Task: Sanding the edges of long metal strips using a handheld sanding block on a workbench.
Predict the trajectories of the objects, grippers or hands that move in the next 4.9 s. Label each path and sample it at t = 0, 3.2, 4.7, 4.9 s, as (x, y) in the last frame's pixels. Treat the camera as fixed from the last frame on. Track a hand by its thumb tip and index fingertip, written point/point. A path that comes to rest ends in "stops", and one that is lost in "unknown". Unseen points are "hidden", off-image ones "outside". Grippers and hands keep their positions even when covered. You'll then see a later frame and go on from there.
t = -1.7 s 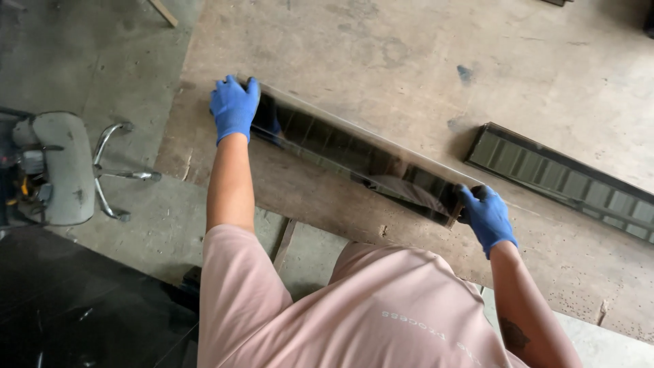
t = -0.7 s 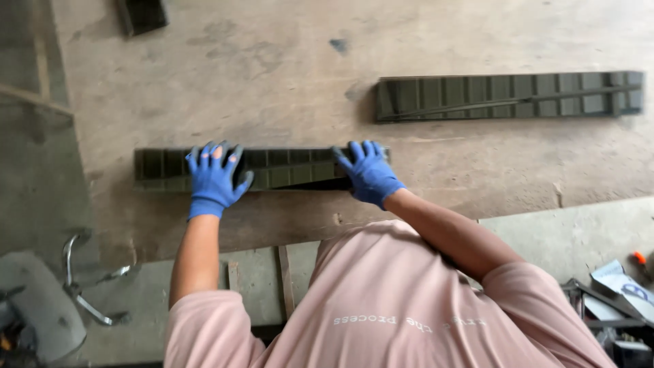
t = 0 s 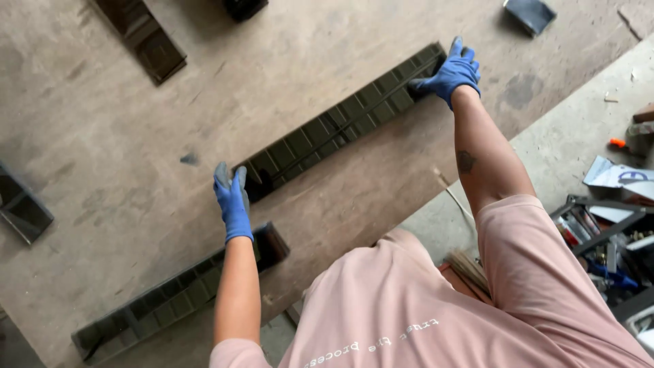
long tinted glass strip: (339, 121) (430, 122) (443, 107) (434, 119)
sandpaper sanding block: (528, 14) (525, 16) (423, 112) (420, 106)
left hand: (236, 169)/(220, 163) (382, 202)/(375, 162) (373, 189)/(384, 212) (367, 216)/(370, 214)
right hand: (406, 83)/(457, 35) (514, 10)/outside (411, 132)/(403, 110) (425, 125)/(410, 109)

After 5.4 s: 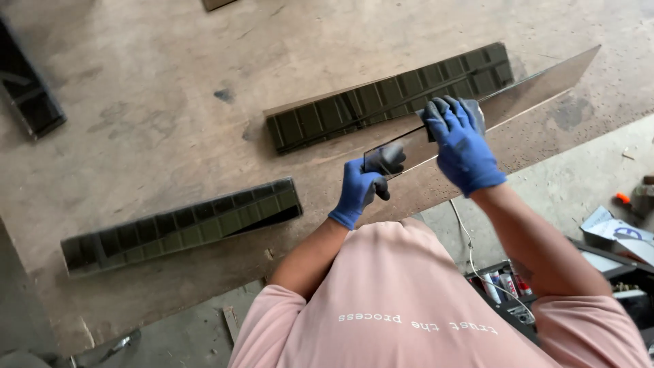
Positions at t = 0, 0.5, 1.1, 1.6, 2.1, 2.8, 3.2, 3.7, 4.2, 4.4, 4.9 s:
long tinted glass strip: (482, 118) (466, 121) (466, 121) (470, 122) (461, 127) (496, 118) (459, 124) (439, 133) (436, 141) (453, 146) (463, 156)
sandpaper sanding block: (450, 119) (375, 147) (388, 143) (376, 143) (442, 123) (482, 104) (525, 84) (583, 57) (581, 62) (644, 35) (617, 79)
left hand: (397, 187)/(405, 176) (381, 191)/(393, 165) (369, 188)/(372, 186) (358, 168)/(358, 162) (368, 197)/(365, 204) (396, 187)/(391, 185) (377, 183)/(375, 164) (357, 188)/(350, 173) (354, 206)/(354, 189) (374, 194)/(362, 197) (372, 186)/(369, 216)
right hand: (444, 138)/(428, 106) (363, 179)/(337, 155) (382, 168)/(361, 150) (350, 177)/(334, 144) (442, 156)/(414, 114) (476, 123)/(456, 103) (525, 108)/(502, 75) (569, 67)/(560, 48) (597, 87)/(581, 50) outside/(653, 18) (619, 89)/(602, 89)

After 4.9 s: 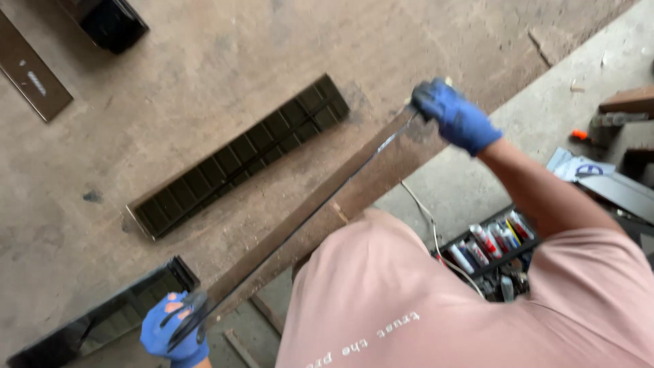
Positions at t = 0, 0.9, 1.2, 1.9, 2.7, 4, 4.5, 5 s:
long tinted glass strip: (307, 212) (316, 214) (306, 225) (271, 248) (265, 251) (255, 233) (253, 241) (297, 204)
sandpaper sanding block: (431, 97) (429, 123) (388, 151) (243, 286) (223, 306) (186, 287) (206, 263) (330, 177)
left hand: (195, 290)/(199, 317) (208, 306)/(211, 314) (215, 308)/(218, 288) (215, 287)/(216, 279) (218, 283)/(215, 274) (209, 262)/(210, 275) (203, 289)/(207, 294) (213, 295)/(218, 285)
right hand: (438, 106)/(419, 112) (426, 139)/(405, 117) (389, 171)/(359, 154) (244, 297)/(220, 284) (236, 320)/(203, 306) (200, 293)/(158, 281) (205, 282)/(191, 266) (320, 186)/(303, 174)

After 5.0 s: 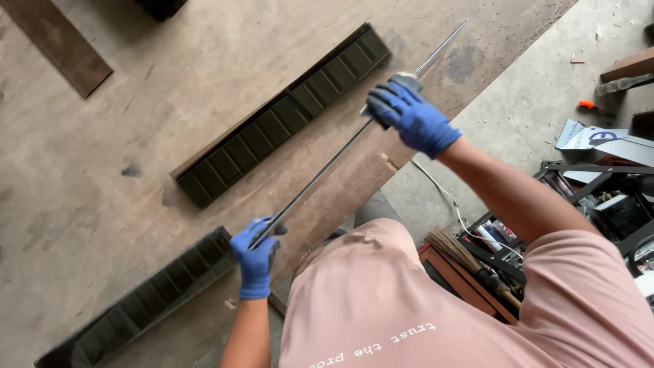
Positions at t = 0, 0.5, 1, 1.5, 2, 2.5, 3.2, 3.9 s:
long tinted glass strip: (358, 136) (356, 143) (349, 150) (350, 137) (355, 156) (366, 174) (389, 114) (370, 106)
sandpaper sanding block: (393, 99) (464, 22) (450, 36) (383, 181) (364, 188) (381, 182) (346, 163) (298, 158)
left hand: (276, 241)/(283, 228) (270, 231)/(271, 230) (271, 234)/(274, 227) (294, 242)/(292, 245) (309, 250)/(312, 246) (293, 267)/(310, 251) (316, 212)/(325, 176) (285, 205)/(290, 199)
right hand: (382, 112)/(366, 100) (464, 35)/(438, 19) (447, 44)/(426, 34) (380, 177)/(364, 173) (366, 179)/(344, 188) (411, 152)/(393, 138) (350, 183)/(342, 174) (300, 185)/(274, 167)

